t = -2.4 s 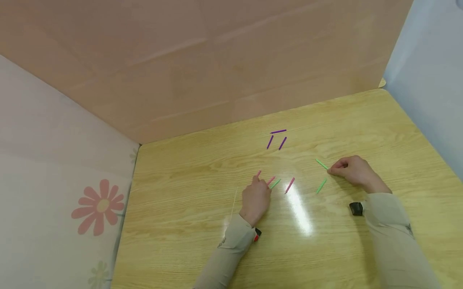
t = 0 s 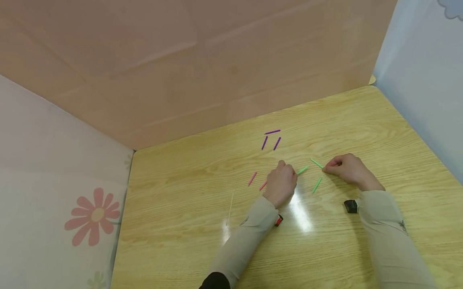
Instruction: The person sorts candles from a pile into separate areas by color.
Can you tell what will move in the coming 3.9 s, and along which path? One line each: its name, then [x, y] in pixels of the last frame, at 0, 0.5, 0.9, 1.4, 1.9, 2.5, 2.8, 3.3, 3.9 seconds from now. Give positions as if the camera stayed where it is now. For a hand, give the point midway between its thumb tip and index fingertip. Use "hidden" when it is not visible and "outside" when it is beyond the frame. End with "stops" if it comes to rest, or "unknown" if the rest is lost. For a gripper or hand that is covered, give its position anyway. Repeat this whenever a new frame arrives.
left hand: [299, 178] [301, 179] [301, 179] [301, 179] [302, 178] [301, 179] [301, 180] [301, 180] [289, 171]

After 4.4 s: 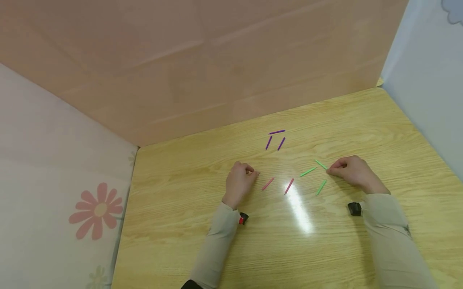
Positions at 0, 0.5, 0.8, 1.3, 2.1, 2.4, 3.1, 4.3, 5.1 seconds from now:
pink candle: [256, 178] [256, 178] [256, 178] [257, 179] [256, 176] [253, 172] [254, 168] stops
left hand: [259, 174] [254, 183] [255, 184] [257, 186] [254, 182] [252, 177] [253, 172] [253, 171] [258, 173]

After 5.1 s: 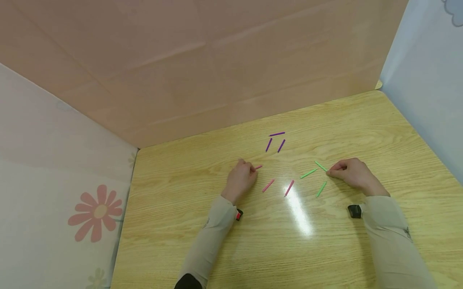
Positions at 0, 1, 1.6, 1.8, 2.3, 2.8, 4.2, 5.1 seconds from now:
pink candle: [268, 186] [268, 186] [269, 186] [269, 186] [268, 186] [264, 185] [249, 186] [250, 187]
left hand: [258, 174] [269, 195] [268, 196] [269, 195] [265, 196] [263, 195] [248, 197] [248, 199]

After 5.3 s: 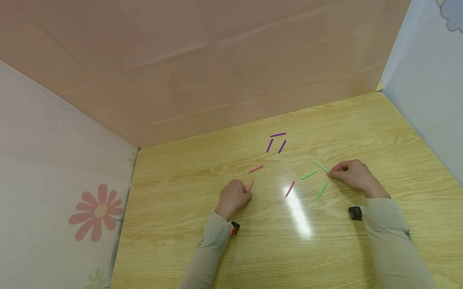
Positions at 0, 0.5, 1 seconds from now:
left hand: [249, 199] [249, 199] [259, 192]

